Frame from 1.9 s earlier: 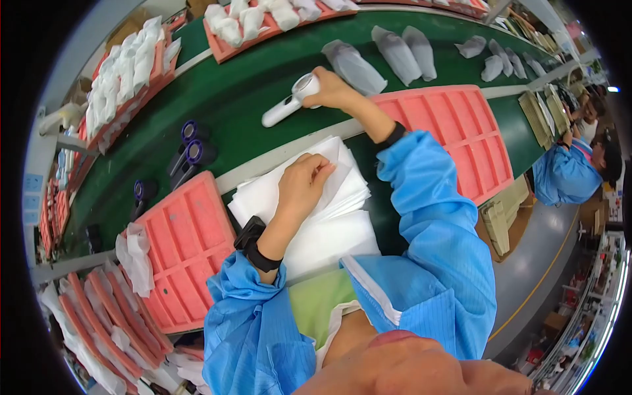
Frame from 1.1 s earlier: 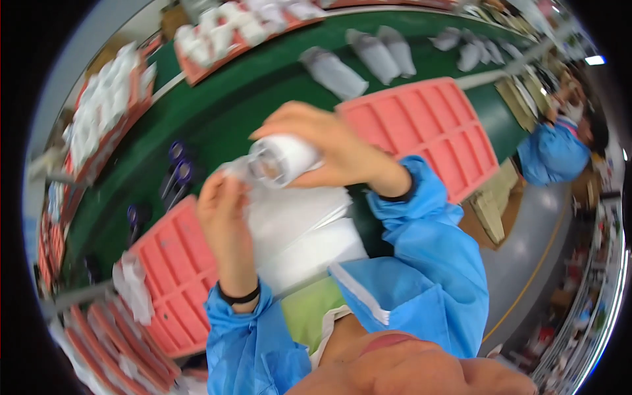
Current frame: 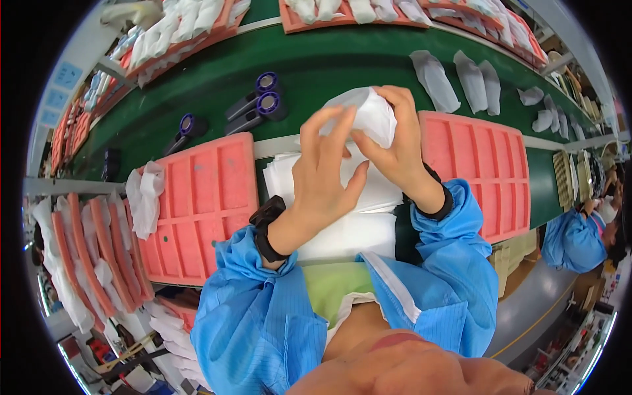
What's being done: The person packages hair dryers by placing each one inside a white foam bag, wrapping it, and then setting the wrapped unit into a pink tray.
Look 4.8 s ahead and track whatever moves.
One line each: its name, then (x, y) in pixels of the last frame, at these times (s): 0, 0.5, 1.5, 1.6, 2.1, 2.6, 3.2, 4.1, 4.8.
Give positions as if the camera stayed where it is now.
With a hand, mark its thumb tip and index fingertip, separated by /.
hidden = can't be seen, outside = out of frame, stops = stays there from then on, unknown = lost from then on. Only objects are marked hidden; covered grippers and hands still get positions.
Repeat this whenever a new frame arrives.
white hair dryer: (371, 118) (356, 106) (296, 147) (220, 151) (166, 181) stops
grey and purple hair dryer: (259, 113) (259, 113) (259, 113) (259, 113) (259, 113) (286, 103) (386, 79) (412, 74) (443, 111)
white foam bag: (361, 115) (358, 102) (296, 147) (220, 151) (166, 181) stops
white foam bag: hidden hidden hidden hidden hidden hidden hidden (369, 167) (355, 160)
left hand: (364, 167)/(357, 126) (315, 134)/(281, 100) (307, 155)/(276, 106) (244, 137)/(215, 103) (155, 174)/(135, 165) (149, 185)/(133, 180) (378, 168)/(370, 157) (363, 162)/(362, 160) (352, 156)/(346, 153)
right hand: (354, 136)/(372, 87) (356, 131)/(360, 103) (339, 182)/(322, 148) (352, 166)/(334, 133) (364, 100)/(357, 86) (304, 112)/(302, 86) (391, 77)/(392, 64) (409, 70)/(418, 63) (465, 118)/(477, 79)

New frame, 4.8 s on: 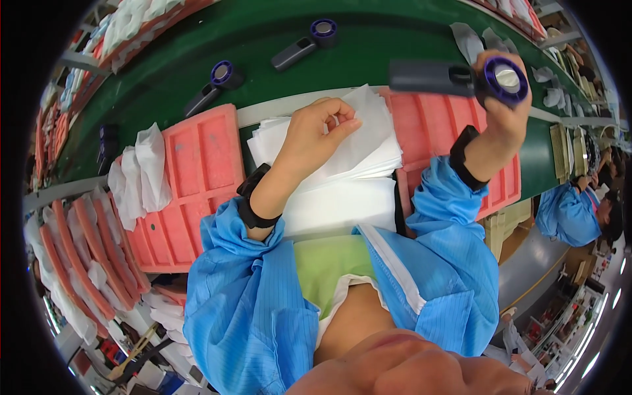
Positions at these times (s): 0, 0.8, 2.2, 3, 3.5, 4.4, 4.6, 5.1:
grey and purple hair dryer: (464, 79) (362, 87) (338, 58) (412, 14) (412, 39) stops
grey and purple hair dryer: (307, 42) (307, 42) (307, 42) (307, 42) (354, 43) (469, 143) (366, 125) (356, 82)
white foam bag: (357, 128) (312, 64) (341, 52) (412, 14) (412, 39) stops
white foam bag: hidden hidden hidden hidden hidden (354, 118) (329, 99) (344, 41)
left hand: (355, 124)/(347, 122) (300, 84)/(308, 78) (307, 101)/(270, 70) (378, 125)/(368, 109) (376, 134)/(368, 126) (353, 112)/(351, 112) (319, 90)/(321, 87) (306, 87)/(302, 85)
right hand: (478, 87)/(490, 49) (350, 112)/(356, 49) (346, 91)/(354, 57) (420, 36)/(427, 26) (373, 47)/(371, 20) (461, 126)/(458, 62) (382, 127)/(365, 73) (346, 106)/(340, 56)

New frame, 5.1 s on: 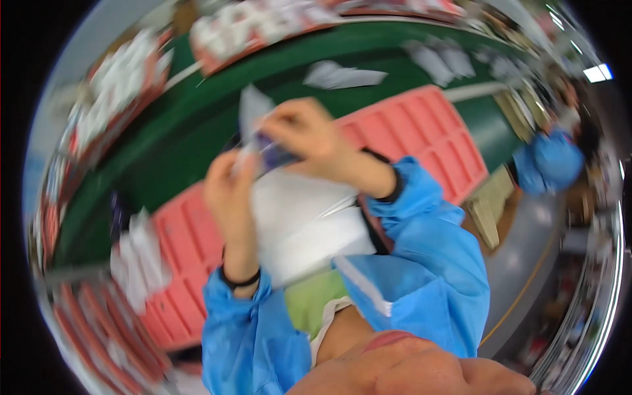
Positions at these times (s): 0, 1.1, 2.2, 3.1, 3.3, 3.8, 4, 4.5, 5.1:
grey and purple hair dryer: (269, 148) (307, 171) (314, 73) (345, 68) stops
grey and purple hair dryer: (208, 161) (208, 161) (208, 161) (297, 115) (296, 111) (511, 52) (460, 77) (269, 107) (249, 130)
white foam bag: (254, 118) (337, 164) (314, 73) (345, 68) stops
white foam bag: hidden hidden hidden hidden hidden (325, 173) (314, 174) (274, 158) (252, 157)
left hand: (248, 158)/(246, 157) (250, 194)/(226, 165) (330, 177)/(314, 166) (316, 178)/(311, 175) (315, 175)/(312, 173) (317, 176)/(315, 173) (309, 171)/(305, 169) (267, 159)/(265, 158) (235, 151)/(244, 155)
right hand: (286, 162)/(262, 126) (268, 189)/(264, 157) (329, 88)/(330, 72) (258, 124)/(265, 108) (260, 120)/(265, 100) (513, 69)/(514, 47) (496, 83)/(495, 50) (337, 131)/(319, 87) (325, 130)/(320, 85)

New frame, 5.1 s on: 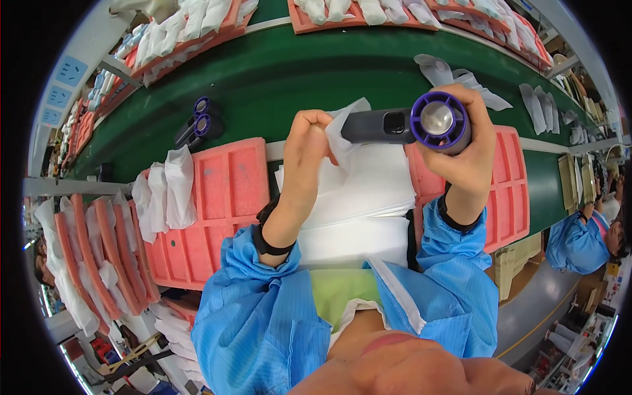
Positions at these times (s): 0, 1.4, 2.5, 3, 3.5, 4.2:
grey and purple hair dryer: (410, 124) (305, 155) (423, 65) (457, 77) stops
grey and purple hair dryer: (199, 131) (199, 131) (199, 131) (225, 125) (336, 91) (443, 140)
white foam bag: (342, 133) (309, 147) (423, 65) (457, 77) stops
white foam bag: hidden hidden hidden hidden (374, 176) (318, 140)
left hand: (326, 120)/(330, 127) (344, 167)/(334, 125) (398, 178)/(386, 164) (393, 187)/(396, 159) (375, 166)/(370, 162) (323, 130)/(320, 127)
right hand: (424, 140)/(438, 96) (344, 167)/(336, 120) (433, 87)/(440, 72) (247, 137)/(242, 117) (316, 104)/(315, 72) (387, 159)/(377, 111)

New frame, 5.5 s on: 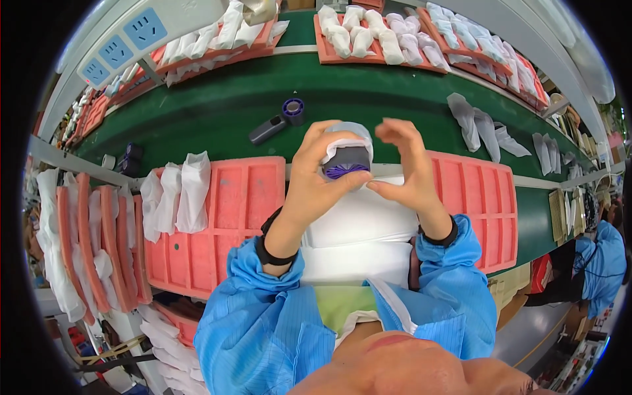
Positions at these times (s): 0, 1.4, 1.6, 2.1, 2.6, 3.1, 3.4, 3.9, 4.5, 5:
grey and purple hair dryer: (347, 156) (441, 122) stops
grey and purple hair dryer: (279, 119) (279, 119) (281, 133) (456, 137) (376, 155) (365, 146) (357, 150) (338, 149) (334, 145) (400, 76)
white foam bag: (348, 140) (441, 122) stops
white foam bag: hidden hidden hidden (387, 191) (343, 142) (333, 139) (340, 138) (341, 138) (345, 139) (402, 76)
left hand: (366, 180)/(359, 137) (412, 208)/(403, 201) (406, 204)/(399, 201) (390, 191)/(385, 188) (341, 145)/(346, 141) (334, 143)/(331, 144) (355, 170)/(357, 158) (348, 156)/(342, 124) (357, 168)/(341, 145) (269, 96)/(257, 81)
right hand: (366, 177)/(378, 125) (331, 114)/(328, 89) (313, 125)/(312, 102) (482, 139)/(483, 104) (354, 170)/(372, 130) (358, 173)/(367, 124) (351, 167)/(352, 120) (343, 174)/(356, 132) (363, 160)/(363, 131) (410, 100)/(417, 88)

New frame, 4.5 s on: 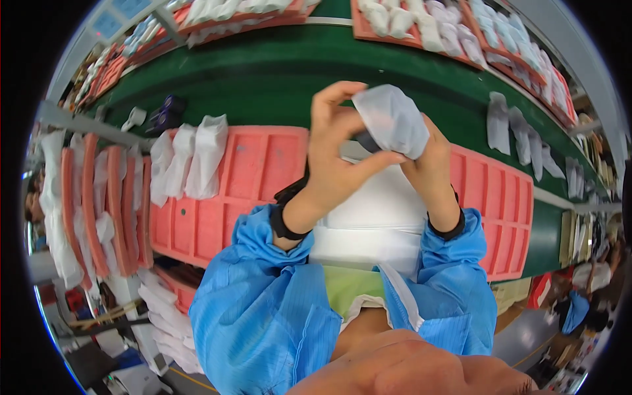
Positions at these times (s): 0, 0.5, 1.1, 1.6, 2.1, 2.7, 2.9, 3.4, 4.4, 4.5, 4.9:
grey and purple hair dryer: (389, 123) (447, 64) (450, 88) (479, 111) stops
grey and purple hair dryer: (166, 118) (166, 118) (181, 104) (421, 132) (504, 149) (437, 150) (408, 141) (382, 152) (380, 127) (393, 104) (390, 109)
white foam bag: (392, 118) (447, 64) (450, 88) (479, 111) stops
white foam bag: hidden hidden hidden hidden hidden (384, 161) (353, 113) (349, 108) (384, 123) (396, 101) (394, 107)
left hand: (398, 152)/(385, 124) (306, 60)/(295, 43) (199, 110)/(187, 97) (407, 144)/(403, 103) (417, 192)/(412, 179) (383, 135)/(383, 138) (349, 102)/(356, 105) (366, 140)/(363, 130) (374, 191)/(381, 138) (363, 128)/(336, 93) (371, 119)/(358, 109)
right hand: (398, 143)/(404, 113) (451, 91)/(459, 79) (438, 100)/(446, 80) (398, 139)/(418, 98) (484, 144)/(505, 119) (425, 168)/(439, 120) (408, 164)/(421, 118) (375, 167)/(386, 120) (378, 175)/(377, 137) (400, 137)/(410, 113) (389, 157)/(395, 124)

